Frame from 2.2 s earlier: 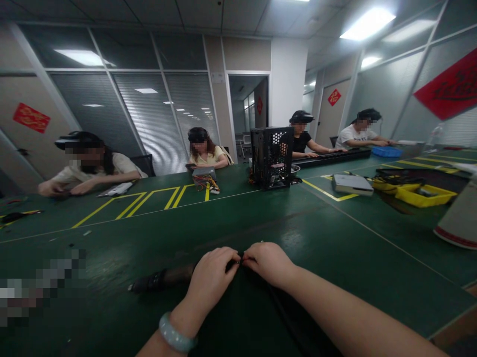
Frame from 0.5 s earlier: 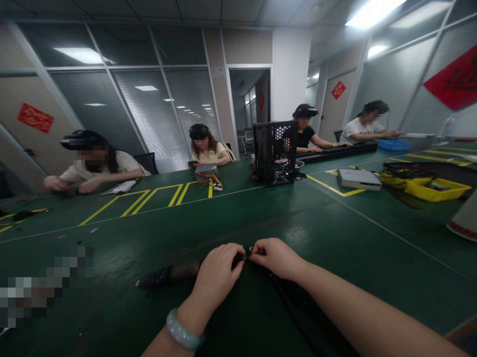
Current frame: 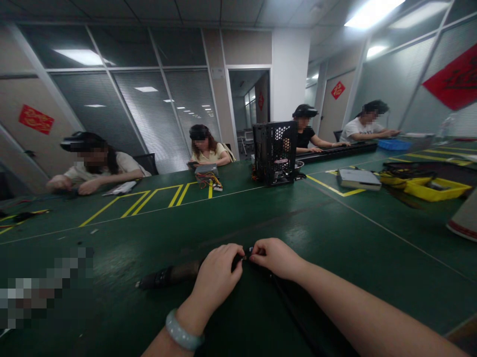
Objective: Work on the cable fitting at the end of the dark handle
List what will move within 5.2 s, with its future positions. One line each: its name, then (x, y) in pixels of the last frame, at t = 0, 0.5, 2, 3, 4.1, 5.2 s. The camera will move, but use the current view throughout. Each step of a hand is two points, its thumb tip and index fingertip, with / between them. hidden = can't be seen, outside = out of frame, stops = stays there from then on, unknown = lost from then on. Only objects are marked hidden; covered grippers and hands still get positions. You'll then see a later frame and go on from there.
dark electric screwdriver with cable: (195, 270) (194, 270) (172, 347) (178, 327) (177, 332) (177, 335)
left hand: (238, 262)/(244, 257) (238, 262)/(243, 257) (247, 339)/(247, 328) (243, 319)/(245, 312) (242, 319)/(245, 313) (242, 324)/(247, 315)
right hand: (253, 258)/(253, 260) (252, 258)/(254, 260) (263, 310)/(265, 316) (258, 295)/(260, 296) (260, 298)/(262, 300) (256, 304)/(256, 304)

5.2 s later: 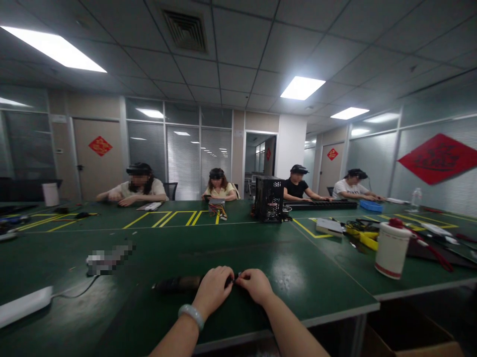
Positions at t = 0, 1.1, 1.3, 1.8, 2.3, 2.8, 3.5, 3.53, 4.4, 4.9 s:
dark electric screwdriver with cable: (197, 283) (196, 282) (197, 283) (197, 282) (196, 282) (197, 281) (196, 281) (196, 281) (195, 283) (226, 272)
left hand: (230, 283)/(233, 280) (231, 282)/(233, 281) (231, 282)/(232, 283) (232, 282)/(233, 281) (232, 283)/(233, 280) (231, 282)/(233, 280) (231, 282)/(233, 280) (231, 282)/(233, 280) (227, 283)/(232, 281) (226, 276)/(230, 262)
right hand: (238, 281)/(238, 283) (238, 280)/(238, 283) (239, 280)/(239, 282) (240, 280)/(241, 284) (239, 280)/(240, 284) (239, 280)/(239, 284) (238, 280)/(237, 284) (238, 280)/(237, 284) (239, 277)/(236, 278) (263, 269)/(262, 268)

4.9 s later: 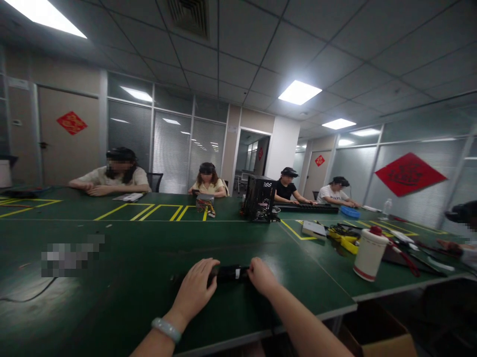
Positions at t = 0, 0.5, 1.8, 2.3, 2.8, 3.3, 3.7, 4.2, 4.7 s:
dark electric screwdriver with cable: (214, 274) hidden (329, 258) (328, 258) (327, 257) (327, 270) (327, 282) (249, 294) (207, 280)

